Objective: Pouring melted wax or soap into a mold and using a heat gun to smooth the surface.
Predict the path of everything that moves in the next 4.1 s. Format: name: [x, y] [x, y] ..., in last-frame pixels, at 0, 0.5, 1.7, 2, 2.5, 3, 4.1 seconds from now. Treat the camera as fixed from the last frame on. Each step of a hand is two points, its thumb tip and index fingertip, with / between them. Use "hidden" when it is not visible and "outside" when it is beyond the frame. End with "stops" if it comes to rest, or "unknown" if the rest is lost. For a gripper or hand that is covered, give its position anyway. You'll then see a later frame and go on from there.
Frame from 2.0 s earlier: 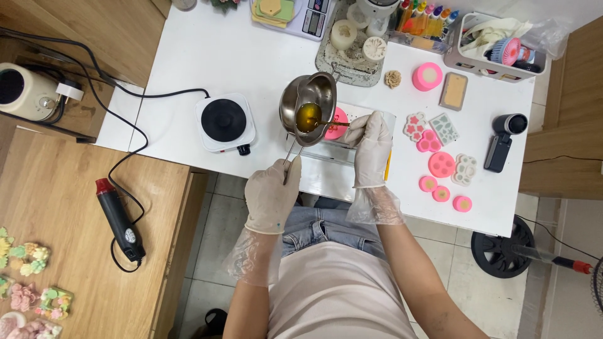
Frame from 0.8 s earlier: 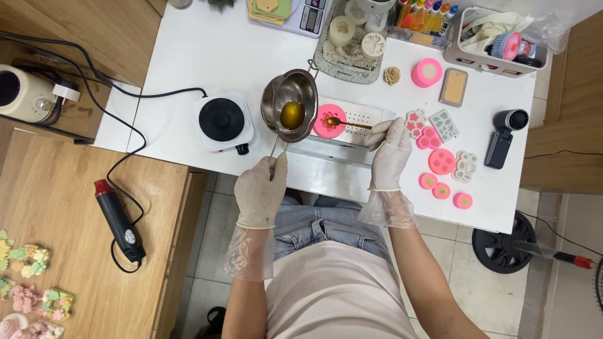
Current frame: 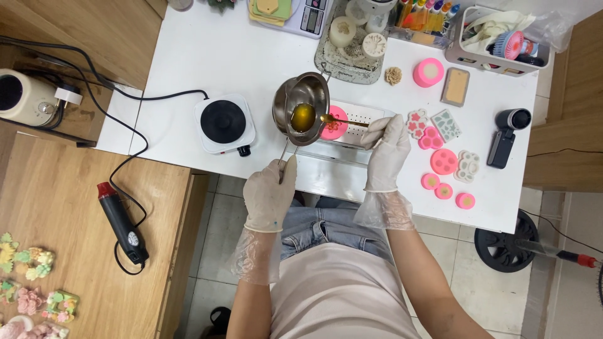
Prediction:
right hand: [399, 119]/[374, 129] [384, 117]/[362, 129] [410, 118]/[385, 128] [396, 126]/[375, 137] [396, 129]/[376, 140] [387, 119]/[364, 131] [409, 117]/[384, 128]

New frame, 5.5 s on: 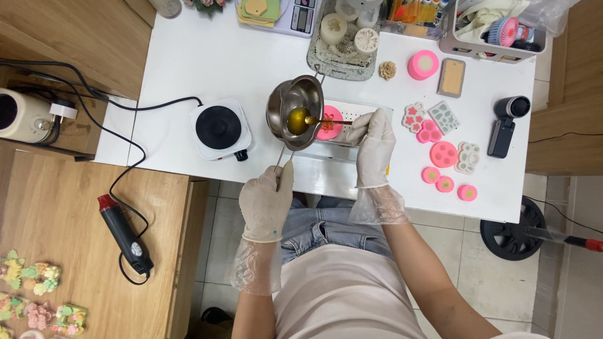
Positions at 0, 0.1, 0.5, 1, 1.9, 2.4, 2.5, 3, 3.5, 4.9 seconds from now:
small gold spoon: [332, 121] [329, 122] [329, 123] [338, 120] [346, 126] [347, 121] [341, 122] [333, 123] [338, 121] [351, 118]
right hand: [381, 113]/[357, 126] [376, 113]/[352, 126] [373, 113]/[352, 126] [391, 109]/[367, 122] [373, 129]/[366, 145] [400, 116]/[374, 129] [391, 115]/[368, 127] [381, 113]/[359, 127] [393, 110]/[369, 123] [403, 114]/[377, 125]

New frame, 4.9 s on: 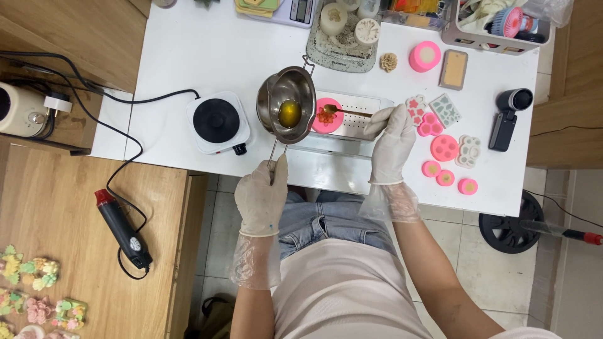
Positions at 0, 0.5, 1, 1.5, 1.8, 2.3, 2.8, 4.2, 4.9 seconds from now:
small gold spoon: [351, 112] [336, 117] [337, 119] [348, 114] [347, 117] [345, 121] [350, 115] [327, 116] [350, 119]
left hand: [285, 161]/[277, 172] [300, 164]/[291, 176] [302, 166]/[293, 178] [287, 159]/[280, 171] [275, 159]/[272, 171] [278, 158]/[272, 171] [279, 159]/[274, 171] [292, 162]/[283, 176] [277, 157]/[270, 166]
right hand: [403, 108]/[377, 120] [384, 107]/[362, 121] [384, 107]/[362, 120] [403, 104]/[378, 116] [397, 110]/[373, 122] [370, 125]/[362, 140] [402, 111]/[375, 122] [377, 105]/[354, 117] [403, 110]/[378, 121]

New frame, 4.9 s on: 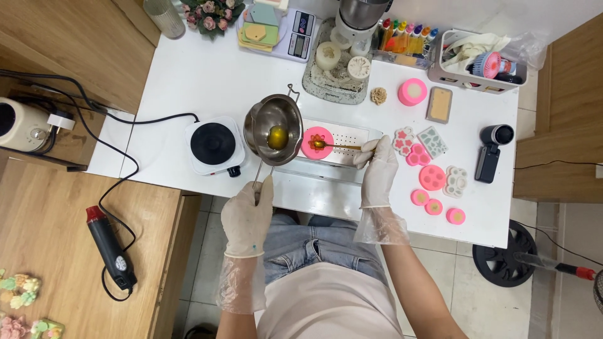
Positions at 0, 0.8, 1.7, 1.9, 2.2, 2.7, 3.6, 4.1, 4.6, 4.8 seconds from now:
small gold spoon: [339, 146] [337, 148] [313, 141] [315, 142] [317, 144] [321, 144] [341, 150] [341, 153] stops
left hand: [270, 181]/[264, 190] [271, 183]/[265, 194] [282, 185]/[275, 198] [283, 186]/[275, 200] [286, 188]/[276, 200] [288, 186]/[281, 200] [270, 192]/[267, 204] stops
right hand: [387, 138]/[365, 149] [365, 147]/[353, 161] [356, 129]/[337, 144] [357, 130]/[338, 145] [360, 130]/[341, 144] [366, 131]/[347, 143] [389, 142]/[367, 153] [386, 146]/[366, 158] [377, 149]/[362, 162] [369, 151]/[356, 163]

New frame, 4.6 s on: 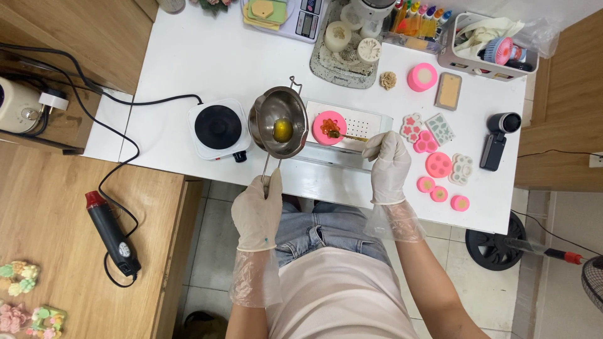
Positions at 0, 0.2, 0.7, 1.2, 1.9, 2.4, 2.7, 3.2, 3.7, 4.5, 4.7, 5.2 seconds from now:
right hand: [391, 134]/[373, 147] [383, 136]/[368, 148] [371, 140]/[365, 156] [368, 140]/[362, 155] [371, 139]/[365, 154] [379, 136]/[367, 146] [372, 141]/[364, 147] [360, 149]/[357, 152] [376, 138]/[368, 143] [366, 128]/[361, 133] stops

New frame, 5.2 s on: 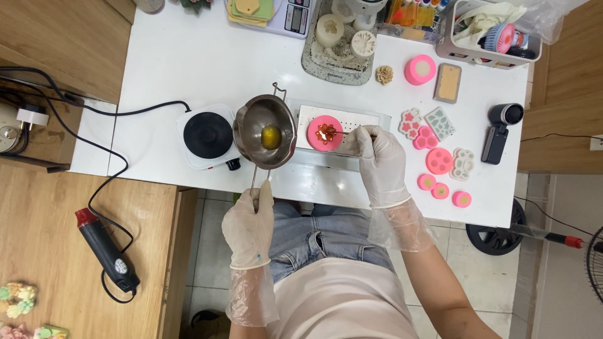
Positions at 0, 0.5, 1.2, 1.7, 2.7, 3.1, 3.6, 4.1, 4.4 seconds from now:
small gold spoon: [345, 133] [344, 137] [323, 130] [316, 133] [337, 127] [345, 130] stops
left hand: [268, 185]/[267, 198] [267, 184]/[268, 198] [277, 184]/[271, 192] [285, 188]/[277, 201] [274, 181]/[268, 190] [267, 180]/[262, 192] stops
right hand: [359, 130]/[354, 137] [361, 136]/[356, 140] [368, 130]/[348, 134] [359, 129]/[340, 136] [387, 120]/[367, 128] [391, 125]/[372, 133] [385, 129]/[366, 136] [367, 144]/[358, 149] [377, 136]/[360, 142]

